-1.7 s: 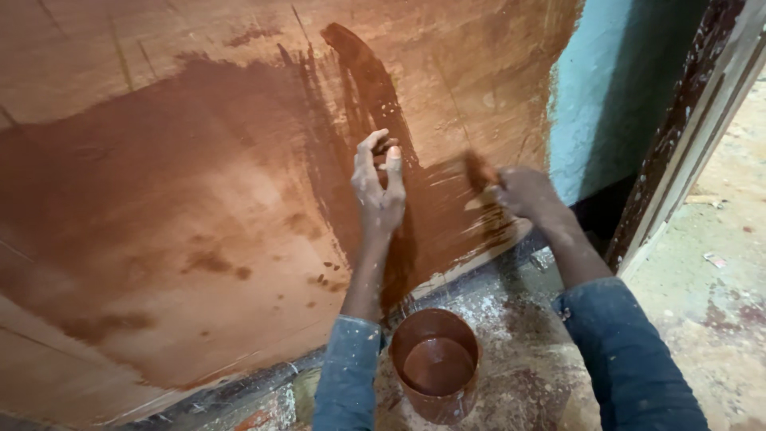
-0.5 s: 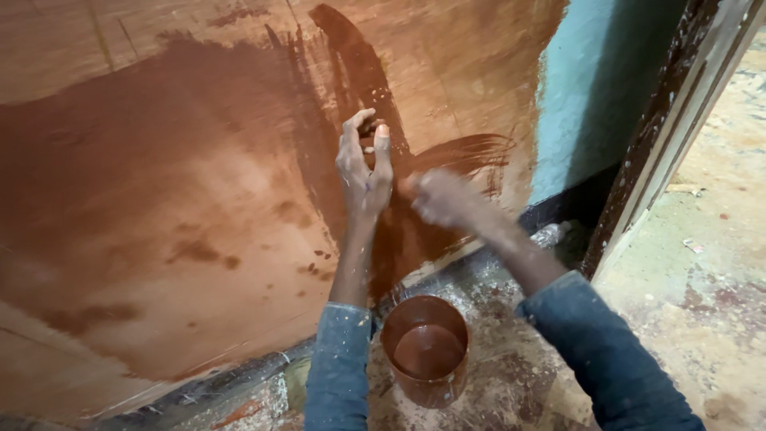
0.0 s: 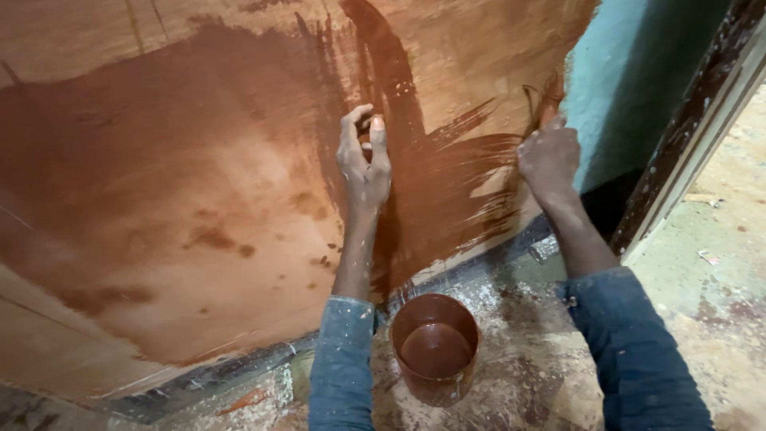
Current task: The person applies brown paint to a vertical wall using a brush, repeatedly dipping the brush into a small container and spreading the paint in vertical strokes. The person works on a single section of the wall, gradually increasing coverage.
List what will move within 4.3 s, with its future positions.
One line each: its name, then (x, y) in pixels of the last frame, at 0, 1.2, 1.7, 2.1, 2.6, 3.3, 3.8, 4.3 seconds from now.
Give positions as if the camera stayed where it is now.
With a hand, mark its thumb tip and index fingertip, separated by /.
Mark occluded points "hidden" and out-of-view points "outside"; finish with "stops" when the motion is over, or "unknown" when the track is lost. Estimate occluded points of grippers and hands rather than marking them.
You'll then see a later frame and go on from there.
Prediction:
orange-handled paintbrush: (551, 110) (547, 109) (450, 131) (371, 149) (564, 158) (579, 147) (591, 139) hidden
left hand: (378, 119)/(370, 107) (374, 133)/(365, 120) (412, 135)/(395, 108) (468, 149)/(451, 108) (449, 162)/(429, 127) (431, 145)/(408, 110) (417, 152)/(395, 125) (399, 130)/(382, 110)
right hand: (531, 135)/(552, 130) (533, 136)/(542, 135) (418, 215)/(413, 206) (430, 192)/(416, 176) (546, 184)/(553, 194) (411, 231)/(422, 241) (567, 153)/(567, 158) (394, 200)/(396, 207)

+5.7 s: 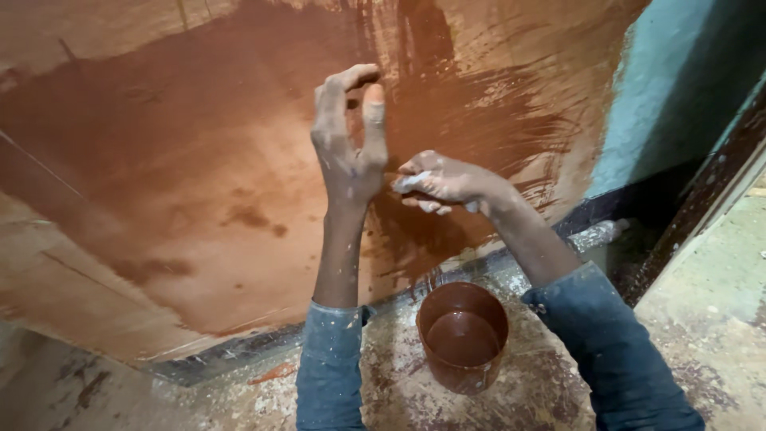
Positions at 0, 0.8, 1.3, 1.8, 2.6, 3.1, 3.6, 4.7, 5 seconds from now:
orange-handled paintbrush: (397, 183) (419, 133) (483, 91) (415, 168) (482, 85) (409, 162) hidden (414, 166) (425, 165)
left hand: (376, 89)/(372, 70) (362, 91)/(365, 77) (365, 97)/(367, 85) (383, 101)/(380, 86) (371, 106)/(373, 91) (372, 109)/(372, 95) (367, 114)/(357, 96) (351, 125)/(365, 104) (370, 119)/(365, 102)
right hand: (394, 186)/(404, 199) (427, 152)/(428, 165) (491, 112)/(493, 113) (424, 183)/(439, 181) (476, 102)/(479, 126) (429, 178)/(444, 178) unknown

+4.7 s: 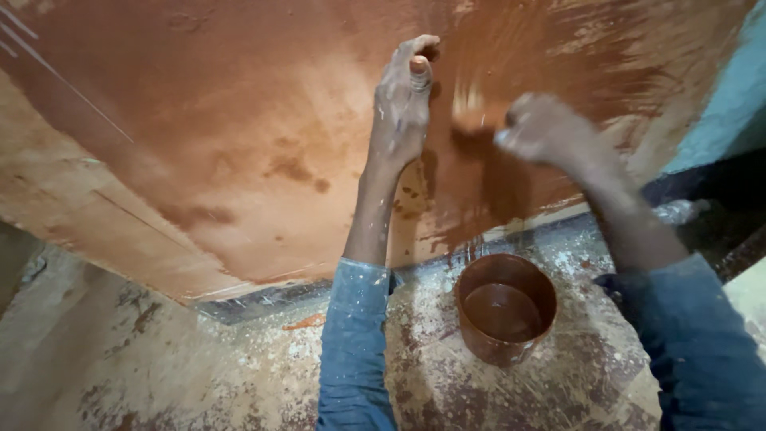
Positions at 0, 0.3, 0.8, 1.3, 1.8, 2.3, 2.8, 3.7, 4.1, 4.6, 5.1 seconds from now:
orange-handled paintbrush: (476, 120) (490, 119) (532, 16) (487, 143) outside (498, 175) (520, 290) (540, 187) outside (476, 74) (483, 67)
left hand: (417, 61)/(432, 40) (439, 56)/(432, 38) (406, 46)/(415, 16) (417, 46)/(424, 22) (422, 40)/(420, 17) (467, 119)/(465, 116) (465, 247)/(460, 254) (515, 108)/(489, 90) outside (406, 25)/outside (420, 49)/outside
right hand: (497, 130)/(517, 132) (508, 126)/(527, 116) (535, 58)/(546, 57) (509, 145)/(518, 143) (548, 5)/(558, 5) (517, 181)/(514, 174) (519, 284)/(524, 281) (546, 184)/(531, 178) (585, 21)/outside (502, 84)/(512, 57) (520, 86)/(528, 76)

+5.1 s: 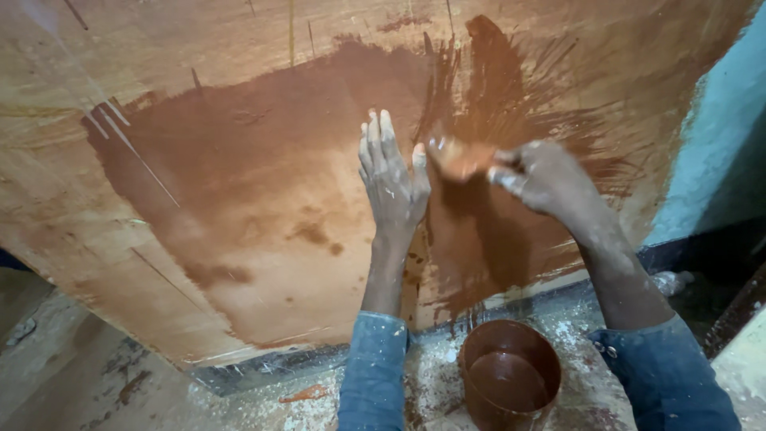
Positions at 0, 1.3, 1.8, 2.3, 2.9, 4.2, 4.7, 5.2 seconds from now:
orange-handled paintbrush: (469, 160) (465, 195) (504, 103) (476, 190) (473, 186) (462, 236) (521, 100) (476, 208)
left hand: (419, 148)/(382, 111) (414, 160)/(381, 119) (410, 154)/(407, 130) (420, 162)/(418, 146) (417, 158)/(411, 146) (420, 157)/(410, 144) (410, 166)/(414, 150) (436, 163)/(420, 149)
right hand: (499, 176)/(505, 168) (485, 199)/(502, 210) (519, 148)/(528, 149) (501, 206)/(517, 199) (493, 205)/(509, 203) (480, 243)/(492, 237) (522, 151)/(538, 163) (488, 214)/(502, 219)

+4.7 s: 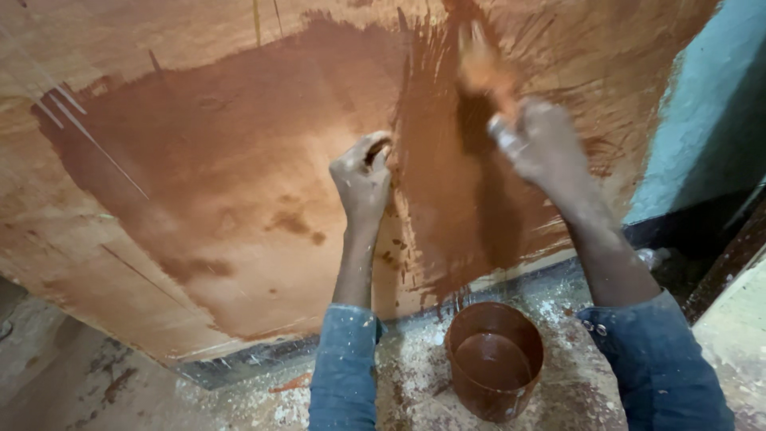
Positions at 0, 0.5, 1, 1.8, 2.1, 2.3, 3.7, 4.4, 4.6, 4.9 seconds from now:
orange-handled paintbrush: (491, 79) (450, 192) (479, 107) (518, 59) (450, 165) (442, 251) (470, 211) (489, 200) (452, 253) (454, 279)
left hand: (378, 151)/(382, 133) (405, 147)/(388, 132) (401, 146)/(393, 135) (415, 146)/(405, 143) (418, 140)/(411, 144) (425, 144)/(418, 147) (461, 178)/(453, 165) (460, 164)/(452, 155) (467, 164)/(457, 152) (486, 183)/(478, 172)
right hand: (493, 131)/(509, 144) (461, 198)/(476, 203) (493, 145)/(503, 158) (516, 97)/(532, 106) (469, 185)/(479, 193) (457, 247)/(468, 244) (485, 228)/(500, 226) (485, 226)/(499, 223) (456, 272)/(467, 269) (479, 295)/(483, 290)

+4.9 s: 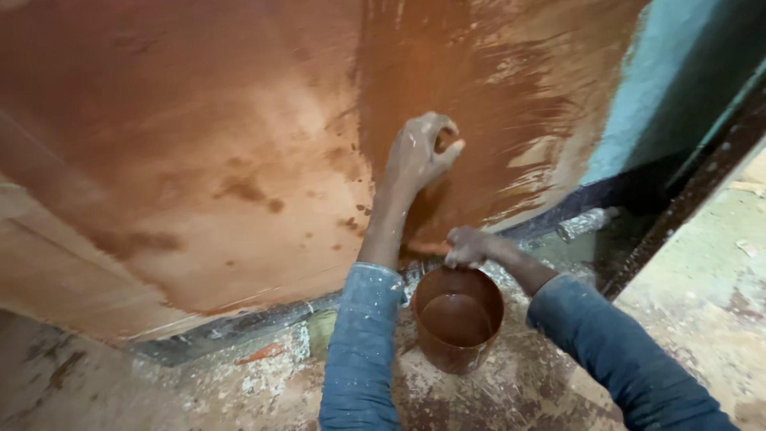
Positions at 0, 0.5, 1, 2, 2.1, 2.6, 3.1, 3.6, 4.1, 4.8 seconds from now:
orange-handled paintbrush: (426, 248) (592, 169) (425, 228) (431, 180) (431, 179) (434, 175) stops
left hand: (460, 146)/(451, 134) (487, 183)/(484, 164) (456, 154)/(461, 146) (435, 102)/(424, 88) (433, 102)/(424, 88) (428, 105)/(420, 90) stops
right hand: (451, 262)/(455, 257) (570, 188)/(584, 196) (423, 236)/(422, 241) (437, 215)/(435, 218) (438, 215)/(435, 217) (441, 216)/(441, 213) stops

